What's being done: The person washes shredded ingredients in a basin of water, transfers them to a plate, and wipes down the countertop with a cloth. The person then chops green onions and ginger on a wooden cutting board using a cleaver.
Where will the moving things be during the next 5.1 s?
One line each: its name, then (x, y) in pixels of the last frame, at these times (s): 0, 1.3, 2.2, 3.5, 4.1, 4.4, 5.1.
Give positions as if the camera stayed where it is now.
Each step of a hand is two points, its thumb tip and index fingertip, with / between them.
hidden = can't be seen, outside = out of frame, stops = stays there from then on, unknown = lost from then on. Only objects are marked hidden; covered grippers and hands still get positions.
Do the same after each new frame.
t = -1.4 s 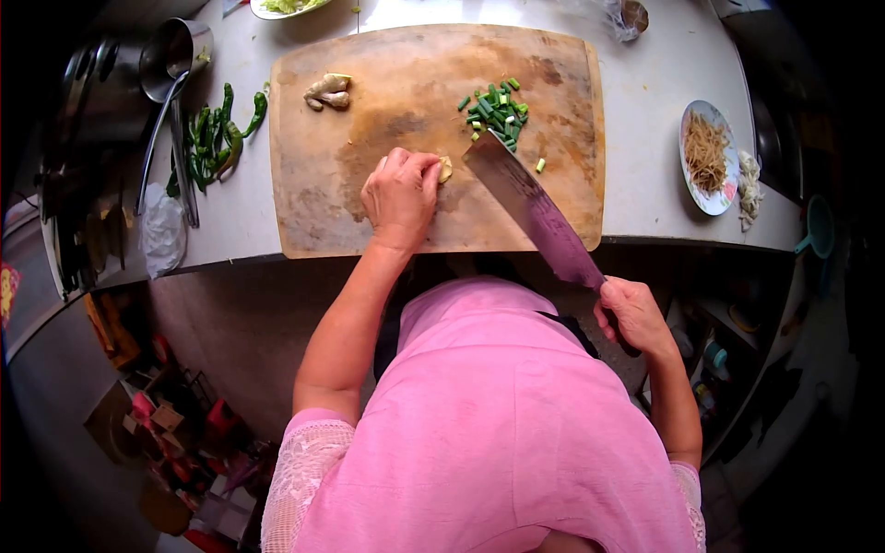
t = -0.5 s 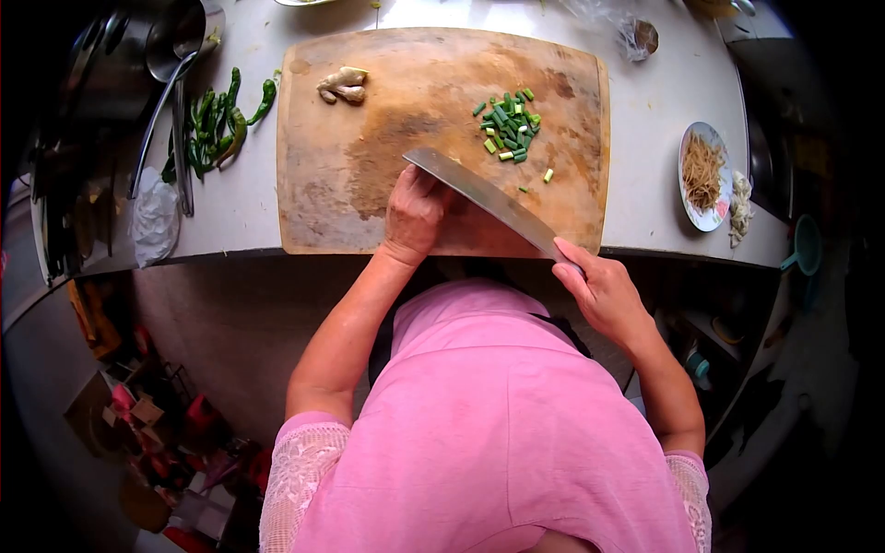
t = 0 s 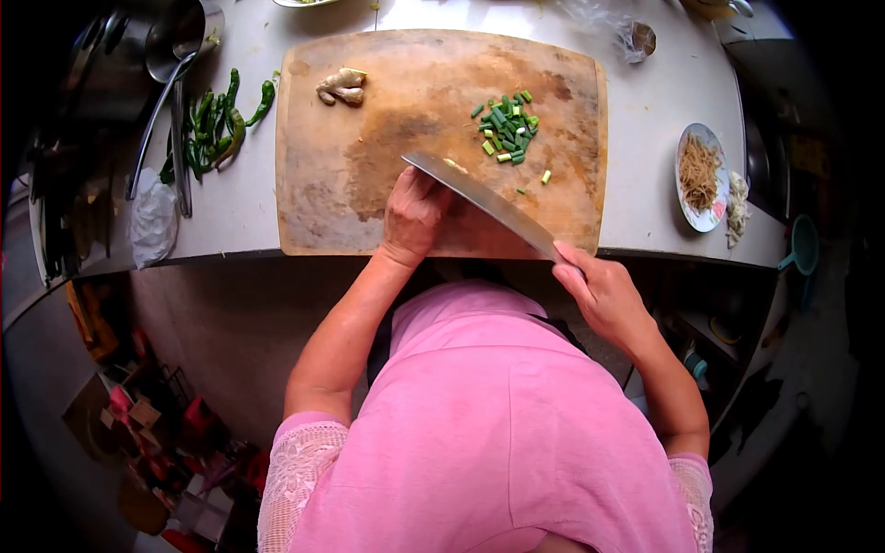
steel cleaver with dark red handle: (495, 209) (487, 208) (477, 198) (471, 204) (456, 198) (462, 198) (466, 225)
left hand: (445, 194)/(452, 178) (444, 195)/(450, 178) (442, 196)/(449, 181) (438, 197)/(446, 181) (435, 199)/(441, 185) (433, 196)/(439, 184) (361, 188)/(365, 168)
right hand: (558, 273)/(560, 250) (553, 264)/(553, 243) (547, 253)/(545, 235) (540, 256)/(539, 244) (529, 253)/(527, 237) (531, 255)/(529, 253) (537, 284)/(548, 239)

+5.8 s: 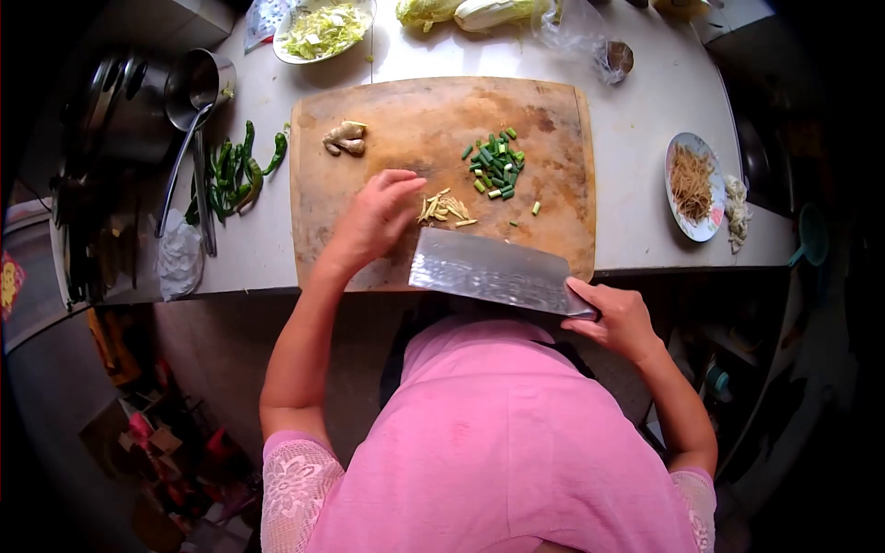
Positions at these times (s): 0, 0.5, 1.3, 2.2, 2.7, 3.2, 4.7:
steel cleaver with dark red handle: (501, 272) (523, 223) (470, 239) (480, 262) (494, 247) (563, 112) (562, 112)
white bowl of shredded cabbage: (324, 29) (324, 29) (324, 29) (324, 29) (324, 29) (324, 29) (426, 119)
left hand: (411, 214)/(428, 184) (449, 213)/(439, 193) (411, 234)/(407, 228) (377, 224)/(374, 216) (385, 219)/(383, 210) (379, 204)/(376, 194) (403, 162)/(404, 149)
right hand: (569, 324)/(574, 282) (578, 291)/(563, 297) (527, 299)/(524, 290) (549, 312)/(545, 297) (561, 300)/(559, 277) (585, 176)/(598, 150) (557, 187)/(556, 163)

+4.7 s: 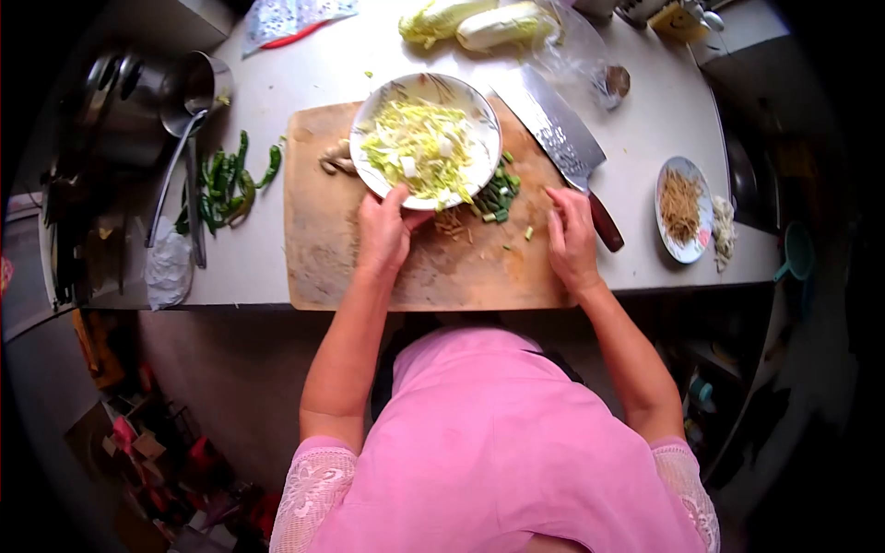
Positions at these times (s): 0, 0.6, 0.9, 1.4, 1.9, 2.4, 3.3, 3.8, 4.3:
white bowl of shredded cabbage: (425, 141) (425, 139) (425, 139) (425, 139) (426, 138) (316, 217) (331, 247) stops
chopped green onions: (496, 194) (500, 194) (501, 192) (418, 159) (417, 160) (486, 190) (284, 311) stops
left hand: (401, 184)/(401, 170) (372, 225)/(366, 209) (369, 225)/(365, 207) (374, 229)/(368, 209) (389, 174)/(393, 159) (318, 278)/(306, 250) (338, 304)/(328, 277) stops
right hand: (552, 214)/(551, 190) (497, 193)/(496, 172) (510, 189)/(509, 184) (408, 164)/(409, 153) (521, 194)/(524, 180) (488, 183)/(490, 155) (375, 252)/(360, 237) (449, 225)/(456, 214) (340, 269)/(339, 264)

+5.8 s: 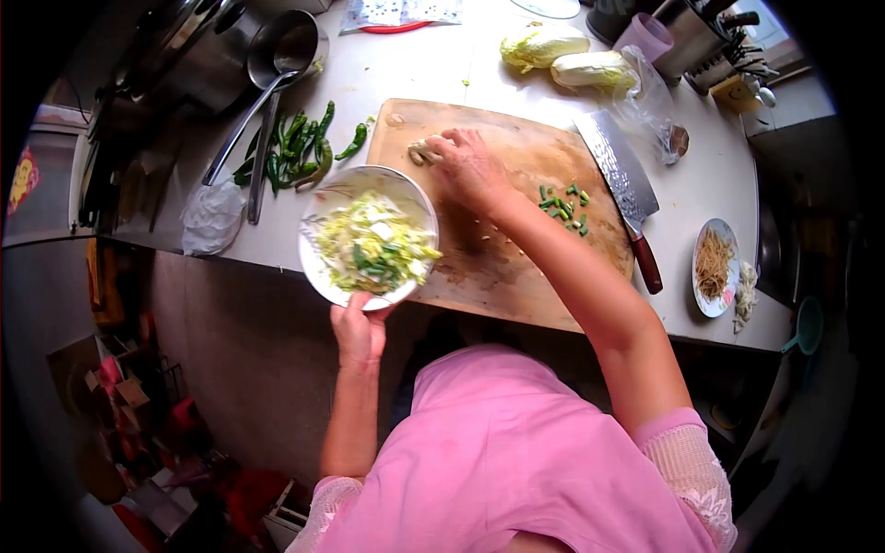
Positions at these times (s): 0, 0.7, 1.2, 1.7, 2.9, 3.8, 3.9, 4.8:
steel cleaver with dark red handle: (619, 178) (622, 176) (622, 188) (628, 244) (611, 225) (625, 264) stops
white bowl of shredded cabbage: (368, 236) (408, 193) stops
knobby ginger root: (426, 152) (452, 123) stops
bunch of sliced ginger: (519, 232) (519, 232) (519, 232) (541, 241) stops
left hand: (368, 292)/(361, 265) (423, 264)/(423, 247) (504, 268)/(501, 235) (536, 251)/(527, 212) (531, 252)/(532, 242) (536, 196)/(540, 194) (532, 191)/(535, 191) (424, 197)/(425, 182)
right hand: (442, 164)/(433, 148) (625, 228)/(637, 209) (650, 267)/(659, 242) (642, 328)/(643, 310) (640, 308)/(642, 289) (631, 330)/(632, 330) stops

